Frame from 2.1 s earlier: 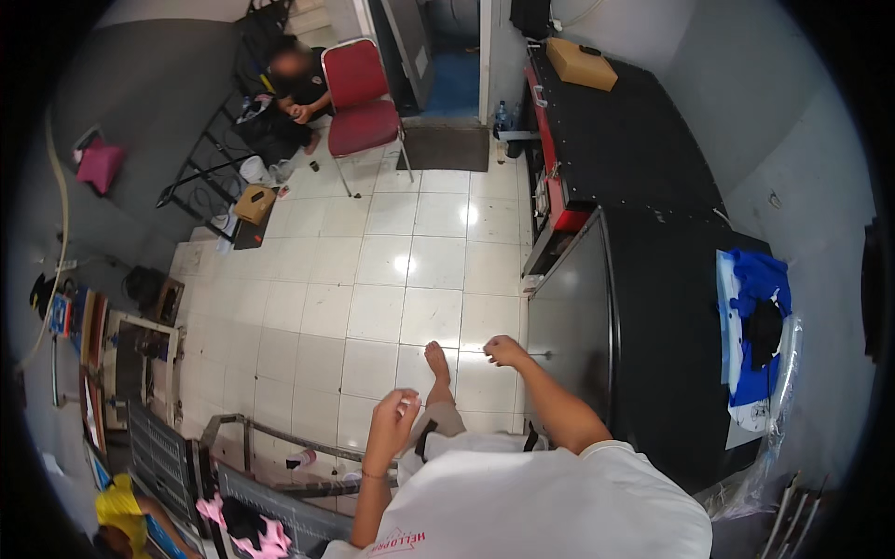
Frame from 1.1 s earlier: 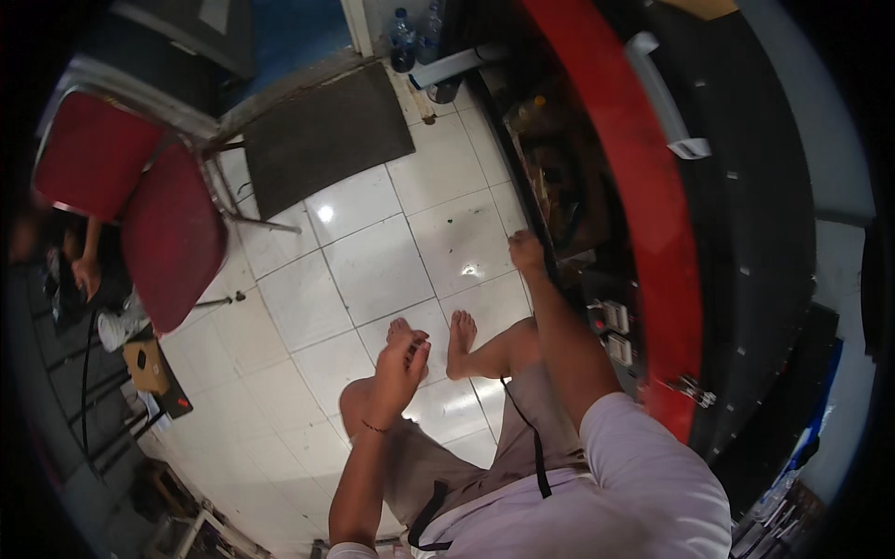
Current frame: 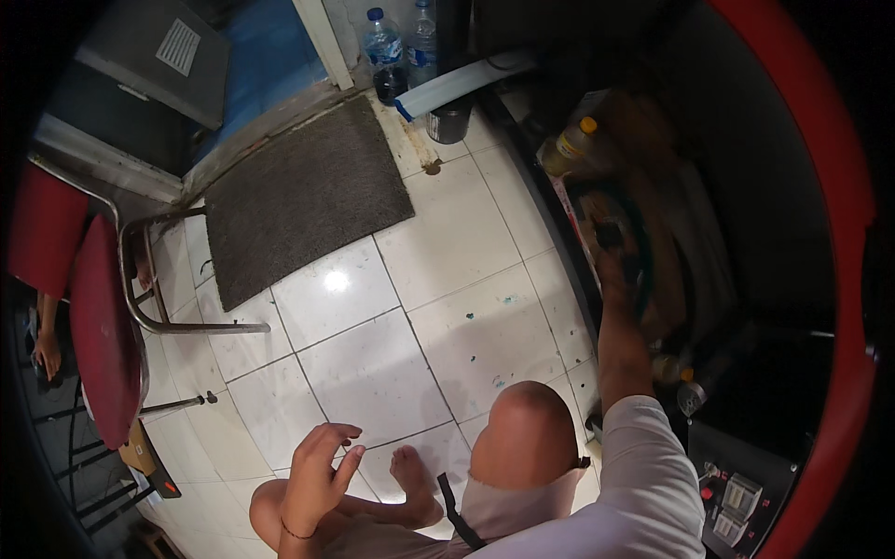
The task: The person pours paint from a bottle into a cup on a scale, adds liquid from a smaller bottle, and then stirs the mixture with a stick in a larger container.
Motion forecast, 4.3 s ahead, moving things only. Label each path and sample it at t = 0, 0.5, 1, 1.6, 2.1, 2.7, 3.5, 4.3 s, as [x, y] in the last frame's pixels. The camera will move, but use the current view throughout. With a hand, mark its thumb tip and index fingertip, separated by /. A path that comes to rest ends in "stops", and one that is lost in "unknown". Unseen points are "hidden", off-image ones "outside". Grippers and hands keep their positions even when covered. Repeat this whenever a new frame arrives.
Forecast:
left hand: [360, 448]/[355, 435] [402, 537]/[399, 511] unknown
right hand: [598, 253]/[597, 251] [602, 318]/[583, 327] unknown

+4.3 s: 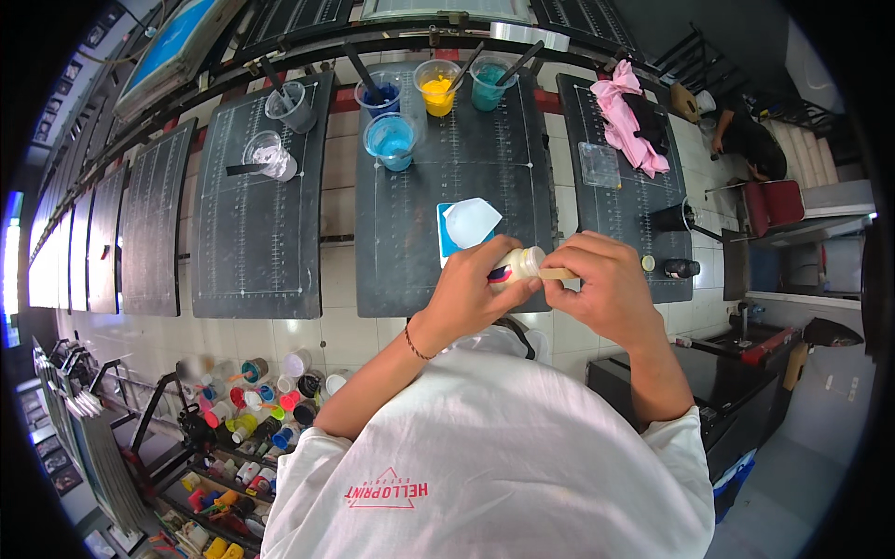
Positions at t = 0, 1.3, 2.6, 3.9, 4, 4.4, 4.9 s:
flat wooden stick: [559, 274] [607, 255] [615, 268] [591, 235] [590, 227] [576, 238] [590, 222]
small bottle with white contents: [517, 266] [560, 249] [560, 243] [538, 225] stops
small translucent bottle cap: [536, 260] [591, 245] [591, 236] [562, 212] [562, 211] [564, 207] [574, 201]
left hand: [534, 284]/[520, 251] [574, 269]/[555, 237] [586, 268]/[563, 260] [563, 241]/[547, 225] [565, 240]/[547, 223] [566, 236]/[547, 216] [565, 241]/[547, 210]
right hand: [550, 283]/[550, 269] [593, 264]/[591, 253] [601, 271]/[601, 251] [565, 242]/[573, 223] [561, 240]/[571, 222] [555, 222]/[571, 215] [574, 214]/[576, 211]

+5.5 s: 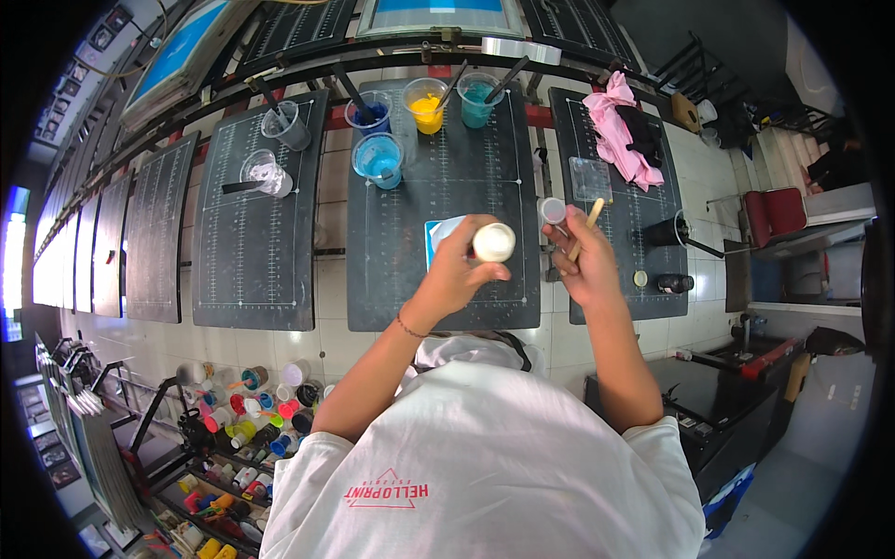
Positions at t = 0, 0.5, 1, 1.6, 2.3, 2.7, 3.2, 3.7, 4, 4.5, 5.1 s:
flat wooden stick: [586, 228] [544, 224] [561, 232] [525, 256] [455, 248] [441, 250] [463, 244] [470, 241] [472, 239] [474, 238] [484, 233]
small bottle with white contents: [492, 243] [404, 266] [401, 262] [405, 260] [408, 262] [419, 261] stops
small translucent bottle cap: [552, 211] [518, 233] stops
left hand: [516, 279]/[497, 228] [432, 282]/[407, 251] [420, 270]/[402, 249] [422, 269]/[406, 248] [420, 272]/[407, 247] [429, 274]/[417, 246] [438, 273]/[426, 244] [441, 270]/[427, 241] [441, 270]/[427, 241] [444, 270]/[430, 241] [437, 270]/[422, 242]
right hand: [570, 209]/[558, 211] [527, 227]/[523, 235] [547, 228]/[539, 238] [534, 242]/[518, 254] [467, 246]/[460, 244] [446, 250]/[448, 245] [469, 232]/[460, 241] [480, 227]/[469, 237] [485, 226]/[473, 235] [485, 225]/[474, 234] [500, 219]/[487, 227]

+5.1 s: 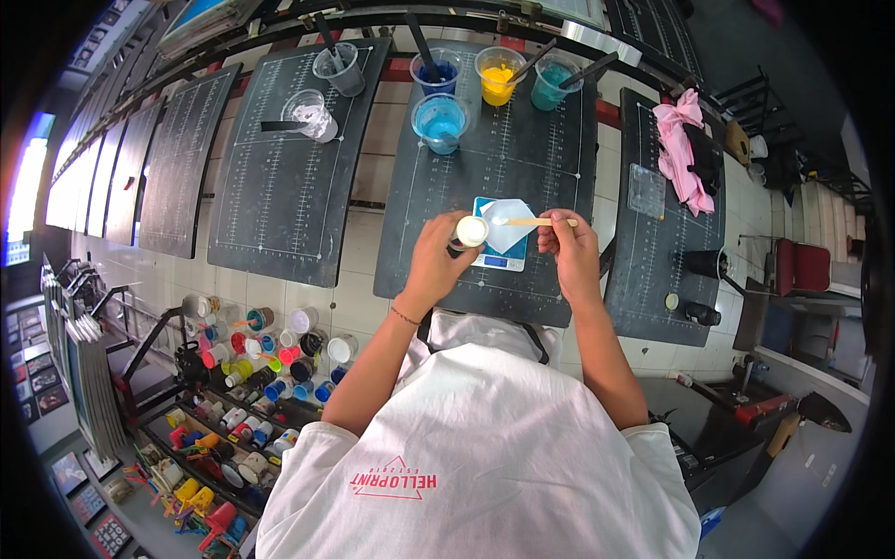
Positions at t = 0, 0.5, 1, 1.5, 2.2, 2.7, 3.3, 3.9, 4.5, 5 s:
flat wooden stick: [537, 222] [531, 222] [522, 222] [519, 225] [513, 231] [521, 222] [529, 219] [531, 220] [539, 217] [540, 219]
right hand: [557, 212]/[540, 217] [544, 216]/[534, 219] [532, 224]/[530, 221] unknown

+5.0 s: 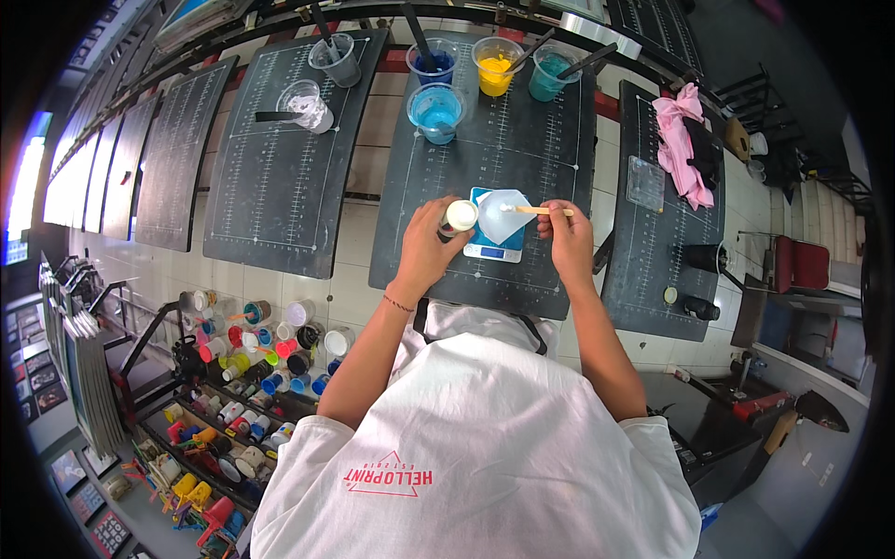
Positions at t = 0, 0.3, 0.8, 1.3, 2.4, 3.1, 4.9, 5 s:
flat wooden stick: [537, 210] [521, 211] [534, 210] [537, 209] [506, 214] [515, 214] [532, 211] [528, 213]
right hand: [553, 202]/[540, 206] [529, 209]/[527, 209] [549, 207]/[538, 207] [553, 204]/[541, 206] [517, 210]/[513, 207] [528, 202]/[515, 210] [540, 211]/[532, 209] [535, 213]/[528, 212]

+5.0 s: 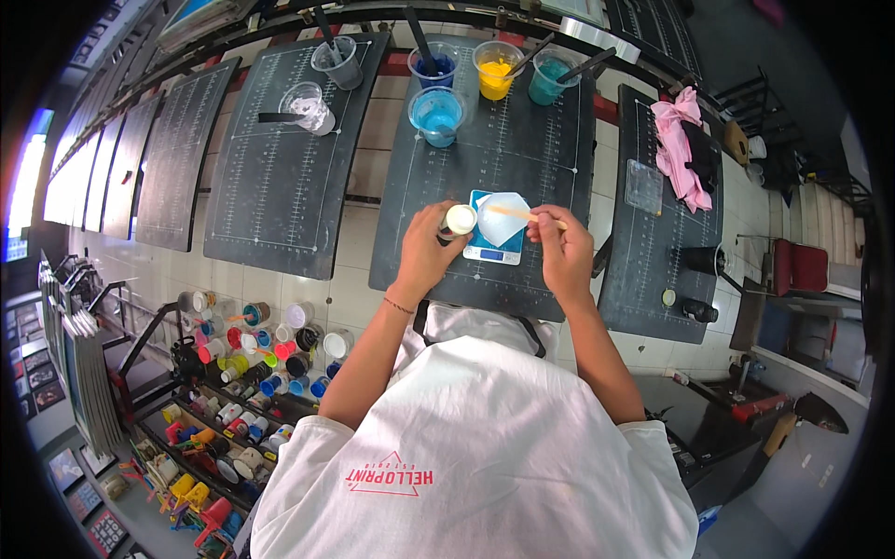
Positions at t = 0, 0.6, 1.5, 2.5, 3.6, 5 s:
flat wooden stick: [527, 215] [503, 222] [529, 212] [527, 215] [518, 216] [539, 213]
right hand: [534, 215]/[528, 214] [514, 213]/[505, 218] [540, 206]/[531, 209] [545, 210]/[531, 210] [538, 205]/[523, 211] [561, 210]/[545, 210]

